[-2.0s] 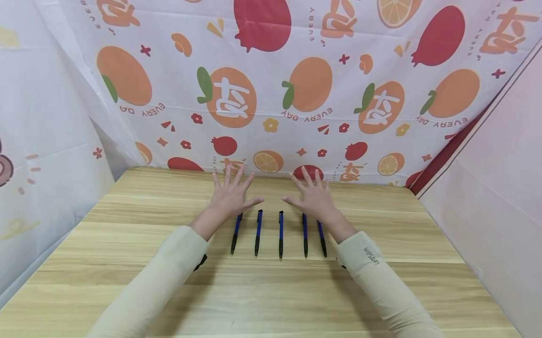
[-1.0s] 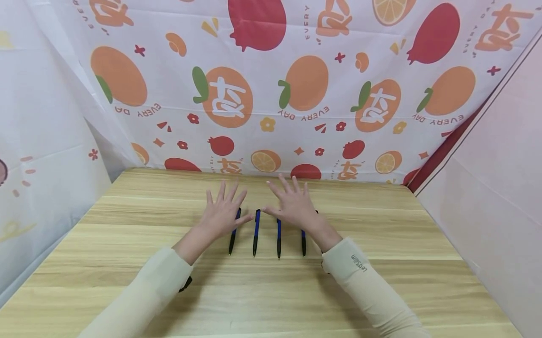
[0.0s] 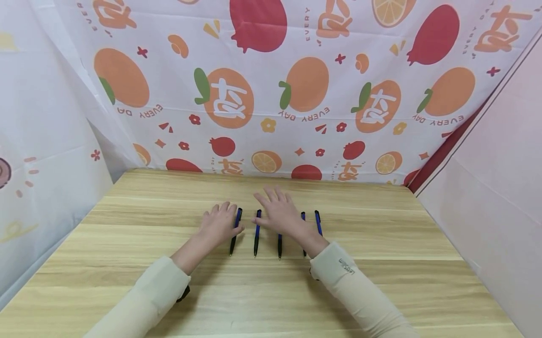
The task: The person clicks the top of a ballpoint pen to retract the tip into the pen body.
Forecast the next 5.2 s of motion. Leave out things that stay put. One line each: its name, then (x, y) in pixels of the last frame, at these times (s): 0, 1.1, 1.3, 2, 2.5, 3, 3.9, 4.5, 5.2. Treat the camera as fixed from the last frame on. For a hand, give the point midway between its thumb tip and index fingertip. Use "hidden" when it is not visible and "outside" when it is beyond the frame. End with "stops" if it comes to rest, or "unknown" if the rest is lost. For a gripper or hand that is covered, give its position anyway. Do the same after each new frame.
blue and black ballpoint pen: (235, 231) (236, 231) (236, 231) (236, 229) (239, 226) (243, 225) (249, 226) stops
left hand: (224, 218) (222, 231) (222, 232) (220, 232) (224, 230) (228, 226) (236, 226) stops
right hand: (239, 206) (226, 202) (227, 200) (230, 201) (232, 202) (231, 204) (234, 202) stops

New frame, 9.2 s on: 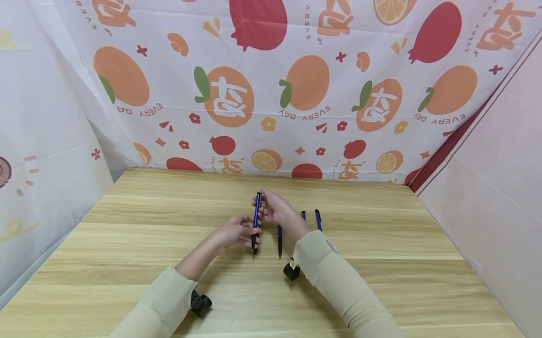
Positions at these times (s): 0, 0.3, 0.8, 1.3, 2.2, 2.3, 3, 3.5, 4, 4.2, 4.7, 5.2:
blue and black ballpoint pen: (256, 222) (255, 222) (255, 223) (255, 223) (255, 222) (255, 222) (255, 224) (253, 225) (251, 224) (246, 222) (240, 224) (233, 222)
left hand: (242, 227) (241, 229) (242, 229) (242, 228) (242, 228) (242, 228) (241, 230) (240, 230) (237, 230) (234, 229) (227, 231) (218, 235)
right hand: (241, 196) (240, 196) (240, 196) (240, 196) (240, 195) (240, 195) (240, 198) (239, 198) (237, 199) (232, 202) (227, 207) (222, 208)

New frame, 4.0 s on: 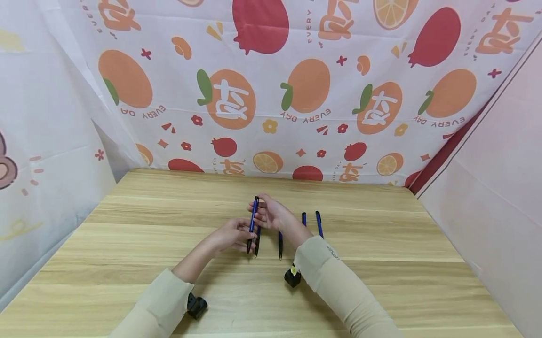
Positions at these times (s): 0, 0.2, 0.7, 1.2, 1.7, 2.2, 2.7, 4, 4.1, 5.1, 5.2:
blue and black ballpoint pen: (252, 225) (248, 223) (241, 225) (234, 223) stops
blue and black ballpoint pen: (258, 234) (258, 234) (258, 234) (258, 234) (258, 234) (258, 234) (258, 234) (259, 232) (258, 232) (263, 221) (263, 221)
left hand: (239, 231) (236, 230) (229, 231) (219, 236) (219, 233) (217, 230) (221, 232) (247, 234) (247, 236) (249, 224) (248, 223)
right hand: (238, 200) (234, 203) (228, 208) (223, 209) (222, 210) (221, 213) (227, 210) (250, 212) (249, 212) (248, 201) (247, 200)

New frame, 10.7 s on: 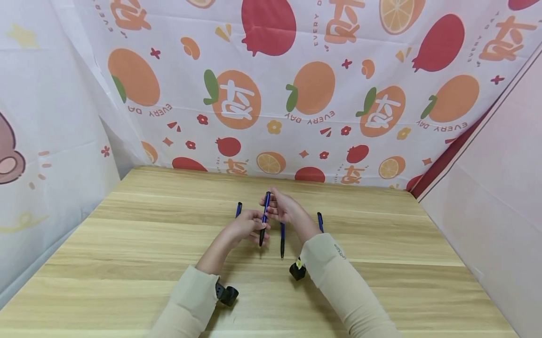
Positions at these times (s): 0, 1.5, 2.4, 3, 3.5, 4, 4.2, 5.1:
left hand: (251, 224) (252, 225) (251, 225) (249, 233) (247, 230) (249, 228) (249, 223) (272, 232)
right hand: (252, 195) (253, 195) (250, 203) (248, 209) (246, 213) (248, 211) (253, 205) (273, 213)

